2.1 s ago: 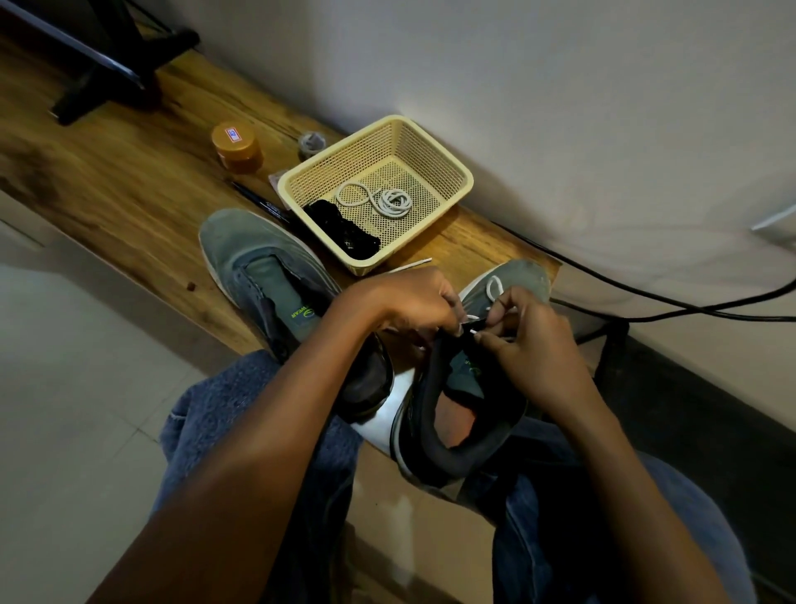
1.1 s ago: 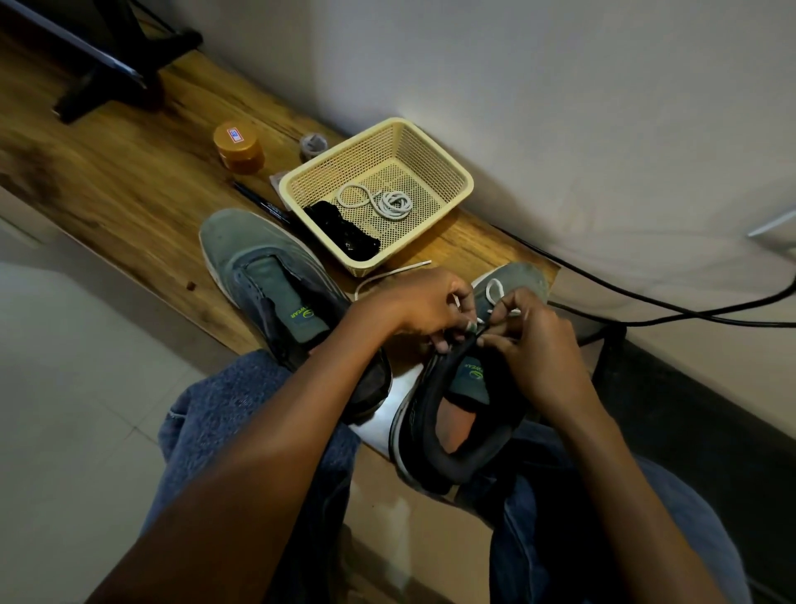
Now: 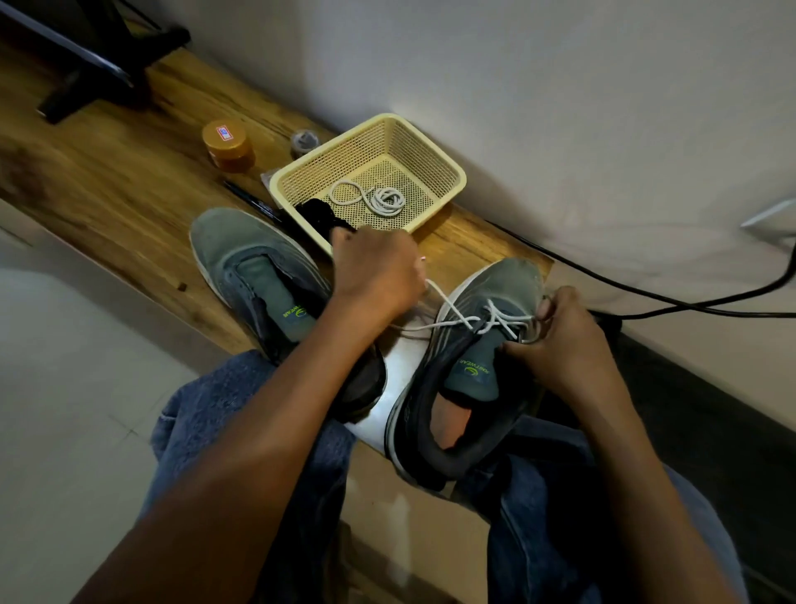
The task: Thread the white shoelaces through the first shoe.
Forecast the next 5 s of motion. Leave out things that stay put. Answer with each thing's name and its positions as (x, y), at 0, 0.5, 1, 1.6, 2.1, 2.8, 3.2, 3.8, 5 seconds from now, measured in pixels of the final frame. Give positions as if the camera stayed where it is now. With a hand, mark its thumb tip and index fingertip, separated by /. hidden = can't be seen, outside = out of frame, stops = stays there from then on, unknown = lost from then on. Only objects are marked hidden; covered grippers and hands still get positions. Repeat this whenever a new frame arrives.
white shoelace: (490, 320) (491, 321) (489, 325) (488, 325) (496, 322) (497, 316) (486, 313) (509, 326) (506, 317)
left hand: (430, 265)/(420, 265) (478, 317)/(464, 313) (424, 308)/(414, 302) (433, 303)/(424, 310) (486, 281)/(473, 313) (523, 229)/(561, 236) (459, 211)/(475, 222) (522, 294)/(540, 272) (506, 318)/(500, 309)
right hand: (496, 348)/(537, 318) (494, 348)/(537, 318) (500, 344)/(540, 317) (499, 347)/(534, 317) (496, 346)/(532, 318) (498, 280)/(492, 272) (564, 265)/(534, 269) (530, 280)/(547, 284) (520, 347)/(524, 326)

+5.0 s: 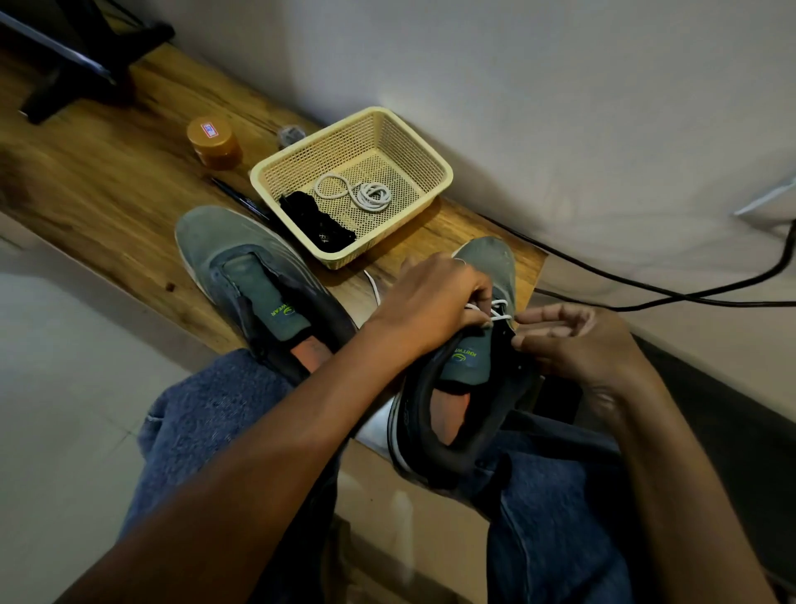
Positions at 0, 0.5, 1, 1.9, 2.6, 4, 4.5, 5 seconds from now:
grey-green sneaker with black collar: (461, 364) (461, 361) (460, 361) (461, 360) (462, 361) (475, 355) stops
white shoelace: (496, 311) (497, 309) (497, 311) (500, 314) (486, 310) (483, 302) stops
left hand: (496, 312)/(490, 303) (514, 307)/(499, 308) (513, 319)/(504, 312) (512, 316)/(502, 310) (503, 322)/(487, 285) (489, 317)/(427, 313) (474, 299)/(443, 319) (480, 334)/(453, 316)
right hand: (510, 341)/(514, 320) (507, 337)/(525, 317) (508, 336)/(524, 315) (504, 337)/(515, 315) (511, 325)/(517, 312) (573, 283)/(571, 290) (513, 322)/(514, 260) (531, 303)/(530, 289)

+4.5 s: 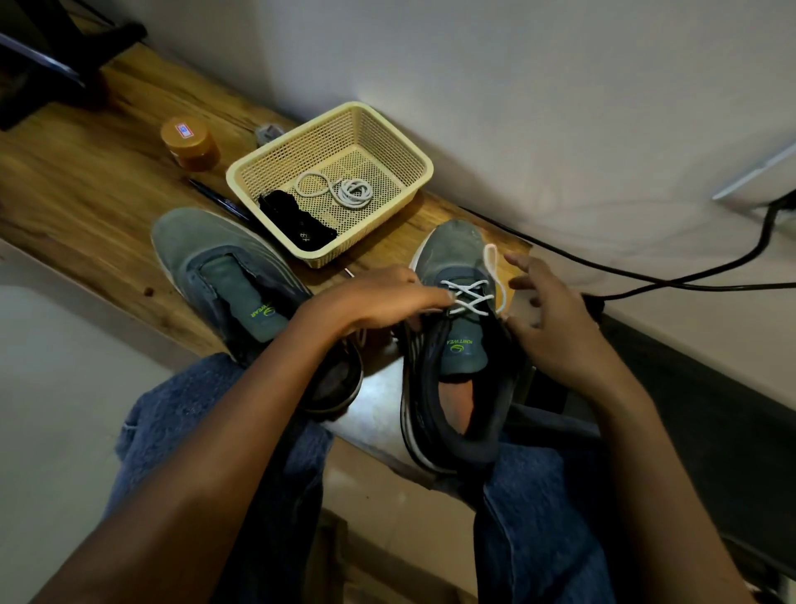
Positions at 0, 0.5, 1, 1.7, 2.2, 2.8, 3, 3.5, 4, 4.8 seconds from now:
grey-green sneaker with black collar: (458, 349) (457, 348) (454, 346) (434, 348) stops
white shoelace: (470, 296) (465, 296) (465, 296) (473, 307) (440, 300) (431, 301) (430, 300) (435, 293) (435, 294) (443, 303)
left hand: (455, 293)/(426, 315) (463, 328)/(435, 310) (451, 322)/(427, 313) (455, 294)/(420, 304) (410, 304)/(415, 306) (410, 306)/(410, 314) (412, 302)/(412, 314) (403, 306)/(408, 310) (412, 301)/(416, 306) (362, 232)/(362, 240)
right hand: (496, 315)/(495, 253) (513, 295)/(512, 281) (587, 259)/(600, 239) (544, 239)/(532, 226) (454, 306)/(444, 300) (437, 313)/(433, 314) (434, 315)/(433, 318) (432, 307)/(429, 318) (427, 312)/(427, 316) (481, 315)/(485, 301)

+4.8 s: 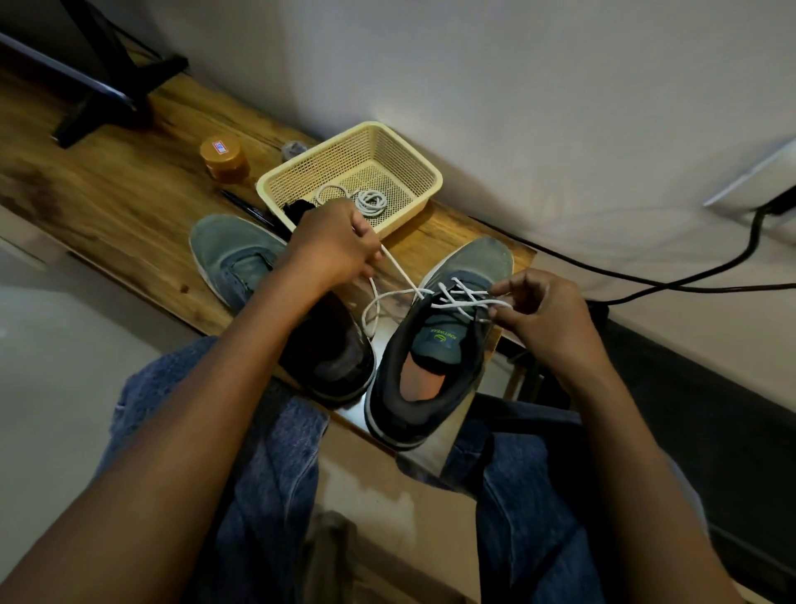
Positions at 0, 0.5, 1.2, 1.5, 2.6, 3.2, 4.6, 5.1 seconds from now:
white shoelace: (450, 298) (447, 290) (449, 287) (452, 290) (448, 287) (445, 279) (463, 295) (466, 291)
left hand: (377, 232)/(378, 239) (374, 190)/(374, 190) (401, 232)/(402, 235) (420, 291)/(415, 295) (429, 244)/(416, 273) (466, 218)/(475, 238) (491, 275)/(494, 258) (460, 293)/(452, 295)
right hand: (486, 310)/(489, 296) (482, 321)/(486, 323) (476, 311)/(476, 311) (475, 312)/(474, 309) (483, 283)/(475, 278) (459, 255)/(436, 270) (492, 272)/(488, 265) (469, 328)/(473, 326)

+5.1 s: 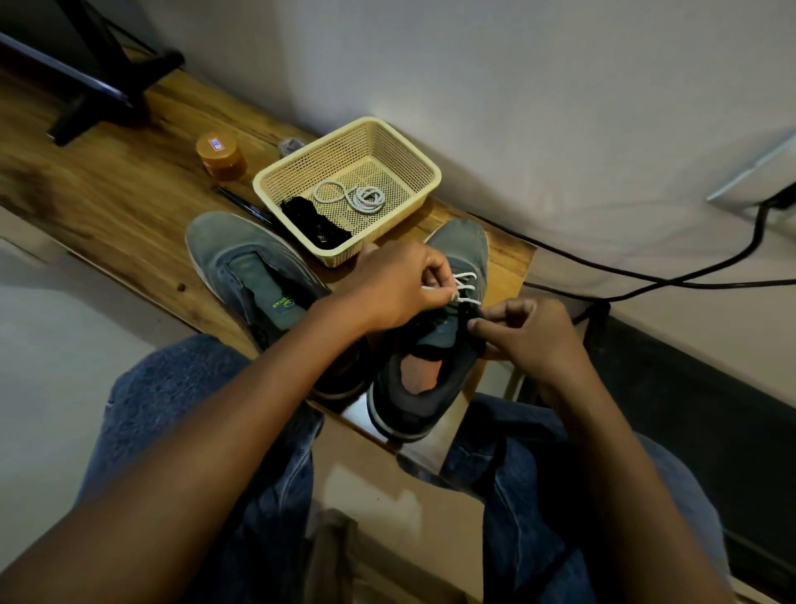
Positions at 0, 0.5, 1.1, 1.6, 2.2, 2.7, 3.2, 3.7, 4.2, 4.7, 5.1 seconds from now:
white shoelace: (464, 288) (466, 288) (470, 287) (472, 286) (469, 281) (469, 286) (461, 292) (449, 284) stops
left hand: (458, 290)/(450, 292) (471, 292)/(461, 296) (478, 290)/(472, 295) (472, 296)/(473, 296) (471, 296)/(484, 287) (478, 291)/(485, 270) (472, 296)/(474, 274) (450, 311)/(428, 262) (456, 319)/(409, 303) (447, 315)/(401, 291) (437, 320)/(406, 304)
right hand: (468, 325)/(471, 323) (474, 329)/(479, 326) (469, 330)/(475, 322) (470, 326)/(477, 315) (469, 321)/(469, 309) (476, 300)/(470, 307) (500, 295)/(489, 300) (490, 296)/(487, 295) (550, 265)/(541, 264) (573, 253)/(569, 247) (590, 235)/(579, 226)

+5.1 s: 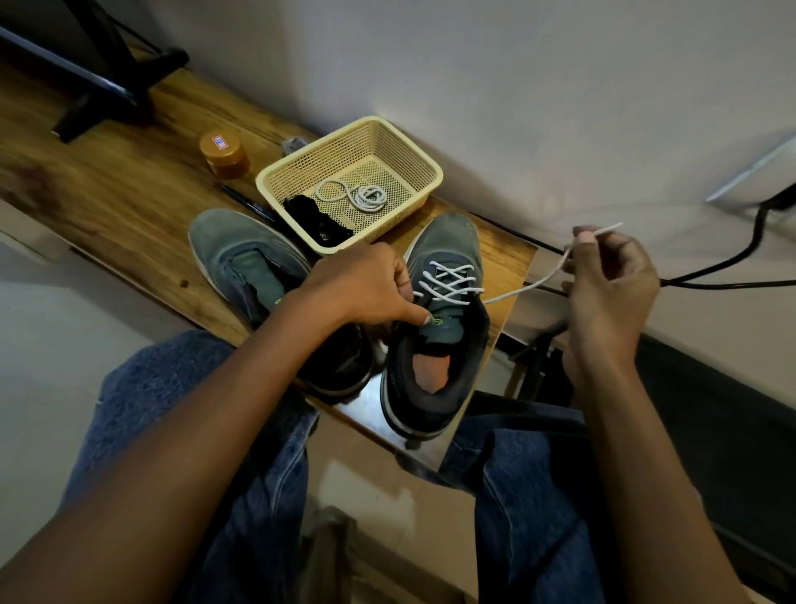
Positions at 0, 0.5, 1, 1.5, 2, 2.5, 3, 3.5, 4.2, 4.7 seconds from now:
white shoelace: (451, 284) (436, 278) (429, 278) (431, 276) (433, 275) (433, 274) (432, 275) (426, 274) (426, 274) (433, 287)
left hand: (438, 317)/(407, 301) (400, 310)/(403, 305) (401, 305)/(398, 301) (402, 304)/(399, 301) (405, 303)/(404, 303) (394, 297)/(403, 300) (394, 294)/(401, 299) (398, 295)/(401, 296) (396, 294)/(404, 297) (390, 289)/(397, 295)
right hand: (590, 234)/(580, 226) (434, 289)/(428, 283) (421, 302)/(419, 307) (413, 305)/(412, 308) (421, 308)/(420, 310) (423, 296)/(422, 302) (425, 302)/(413, 307) (420, 303)/(420, 297) (425, 304)/(424, 296) (451, 304)/(440, 280)

